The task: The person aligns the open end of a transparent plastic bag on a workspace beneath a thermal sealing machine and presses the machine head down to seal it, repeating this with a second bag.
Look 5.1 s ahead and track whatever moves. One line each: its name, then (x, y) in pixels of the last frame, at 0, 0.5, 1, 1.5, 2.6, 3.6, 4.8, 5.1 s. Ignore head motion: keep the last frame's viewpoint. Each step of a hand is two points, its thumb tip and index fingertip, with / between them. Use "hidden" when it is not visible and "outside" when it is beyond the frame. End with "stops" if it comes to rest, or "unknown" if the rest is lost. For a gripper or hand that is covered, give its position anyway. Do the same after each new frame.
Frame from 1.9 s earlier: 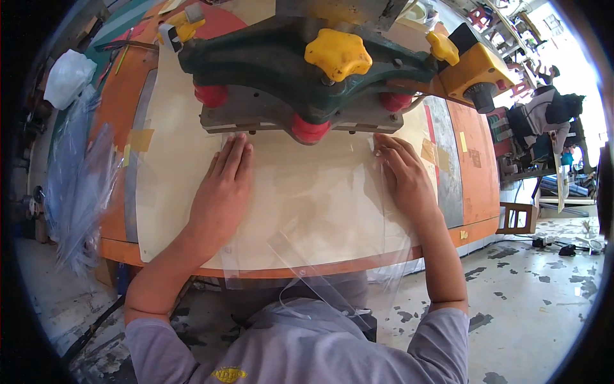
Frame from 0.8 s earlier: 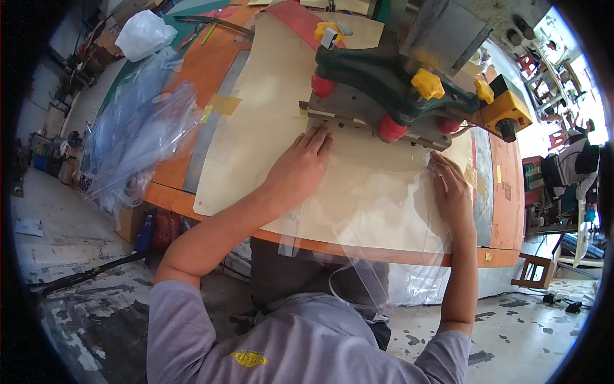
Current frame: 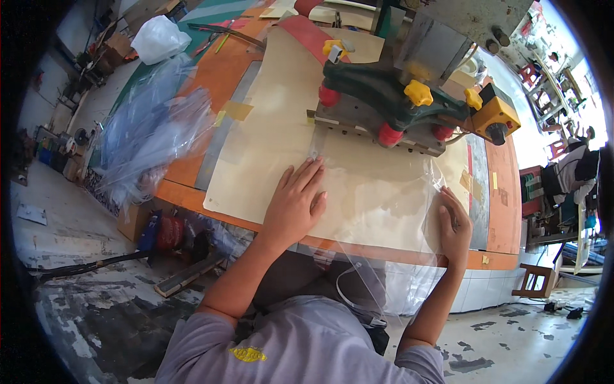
transparent plastic bag: (374, 217) (372, 219) (374, 219) (376, 219) (389, 214) (411, 222) (414, 238) (419, 256)
left hand: (322, 193)/(321, 166) (320, 194)/(317, 175) (320, 195)/(318, 173) (321, 196)/(319, 174) (329, 170)/(321, 143) (338, 193)/(345, 164) (335, 218)/(344, 188) (347, 238)/(350, 241)
right hand: (444, 206)/(444, 191) (445, 207)/(444, 192) (445, 205)/(444, 192) (444, 206)/(448, 189) (462, 239)/(469, 236) (489, 247)/(496, 239) (489, 249)/(496, 243) (489, 250)/(494, 245)

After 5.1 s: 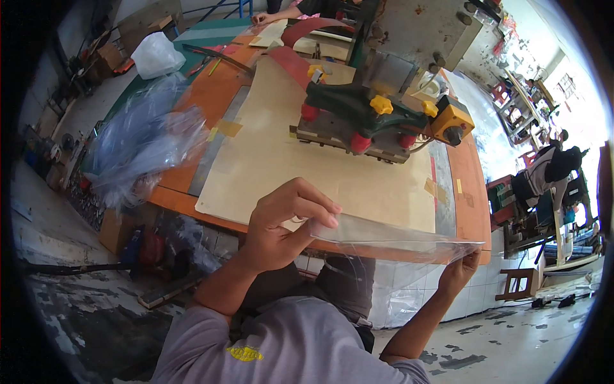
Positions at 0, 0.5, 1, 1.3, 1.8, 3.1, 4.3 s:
transparent plastic bag: (391, 246) (397, 252) (394, 261) (393, 263) (391, 263) (383, 254) (361, 228)
left hand: (328, 217)/(331, 217) (340, 230)/(338, 231) (331, 239)/(330, 255) (334, 241)/(328, 258) (325, 243)/(324, 255) (331, 232)/(327, 238) (307, 182)/(321, 197)
right hand: (459, 244)/(464, 239) (460, 245)/(462, 242) (455, 250)/(464, 245) (458, 252)/(465, 246) (457, 251)/(463, 247) (453, 248)/(457, 245) (322, 254)/(323, 227)

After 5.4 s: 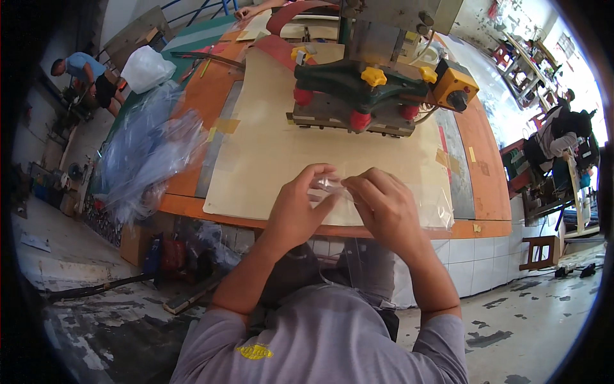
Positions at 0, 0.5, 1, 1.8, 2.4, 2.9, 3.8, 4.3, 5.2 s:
transparent plastic bag: (382, 211) (381, 222) (381, 230) (383, 230) (384, 245) (379, 239) (331, 209) (325, 218) (330, 221)
left hand: (334, 190)/(332, 163) (337, 183)/(335, 179) (338, 202)/(327, 193) (331, 195)/(337, 188) (342, 214)/(331, 205) (336, 202)/(331, 198) (272, 149)/(266, 143) (344, 228)/(335, 213) (366, 247)/(348, 211)
right hand: (359, 193)/(351, 179) (358, 243)/(345, 219) (334, 257)/(325, 250) (336, 263)/(325, 248) (332, 267)/(324, 263) (331, 268)/(325, 267) (403, 218)/(435, 188) (394, 216)/(401, 199) (369, 247)/(384, 218)

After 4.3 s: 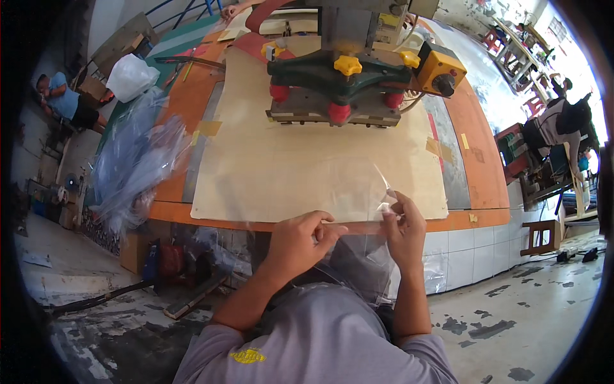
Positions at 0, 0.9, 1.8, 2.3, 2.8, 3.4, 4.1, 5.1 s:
transparent plastic bag: (312, 216) (312, 220) (266, 251) (319, 250) (364, 236) (359, 237) (365, 238) (355, 230)
left hand: (331, 225)/(321, 210) (352, 246)/(331, 208) (122, 224)/(132, 225) (199, 225)/(194, 218) (372, 220)/(367, 208) (344, 220)/(336, 209) (350, 221)/(341, 212) (299, 186)/(297, 181)
right hand: (384, 210)/(391, 192) (356, 245)/(371, 214) (374, 277)/(377, 272) (402, 277)/(407, 271) (372, 231)/(379, 204) (383, 200)/(385, 195) (388, 197)/(390, 195) (419, 169)/(415, 173)

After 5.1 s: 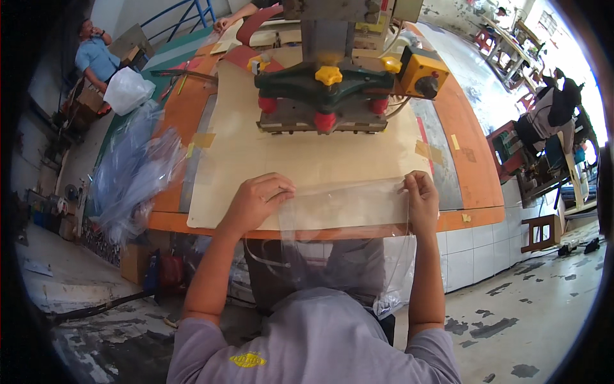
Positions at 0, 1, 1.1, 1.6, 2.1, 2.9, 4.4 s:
transparent plastic bag: (347, 235) (344, 237) (345, 247) (348, 240) (350, 229) (332, 235) (336, 240)
left hand: (291, 193)/(289, 188) (284, 202)/(283, 203) (285, 216)/(284, 216) (282, 204)/(286, 201) (275, 181)/(282, 176) (267, 193)/(268, 189) (250, 205)/(252, 198)
right hand: (410, 173)/(406, 177) (411, 189)/(408, 191) (412, 201)/(410, 202) (417, 197)/(414, 198) (429, 179)/(422, 184) (406, 214)/(404, 212) (417, 193)/(413, 187)

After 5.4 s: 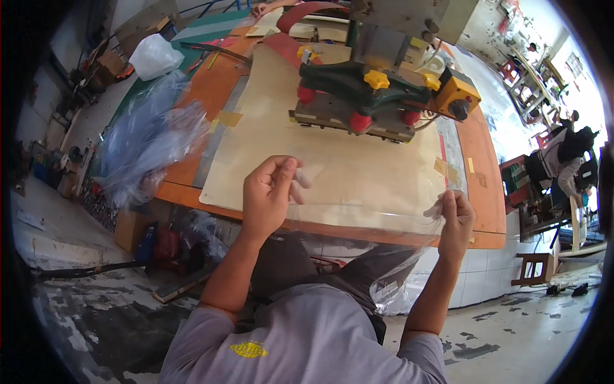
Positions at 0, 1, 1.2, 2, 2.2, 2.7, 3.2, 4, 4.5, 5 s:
transparent plastic bag: (363, 223) (354, 219) (356, 218) (355, 218) (358, 217) (350, 212) (340, 212) (344, 206) (342, 207) (343, 199)
left hand: (292, 157)/(302, 163) (261, 161)/(269, 159) (262, 160)/(270, 160) (280, 155)/(290, 157) (284, 153)/(295, 156) (274, 144)/(286, 150) (263, 142)/(275, 147) (264, 140)/(275, 146) (261, 141)/(274, 147) (245, 140)/(258, 143)
right hand: (449, 188)/(439, 196) (430, 187)/(424, 184) (434, 183)/(426, 186) (440, 173)/(431, 176) (446, 172)/(435, 175) (431, 184)/(432, 166) (421, 197)/(419, 192) (424, 177)/(423, 180) (424, 171)/(423, 174) (429, 170)/(428, 165)

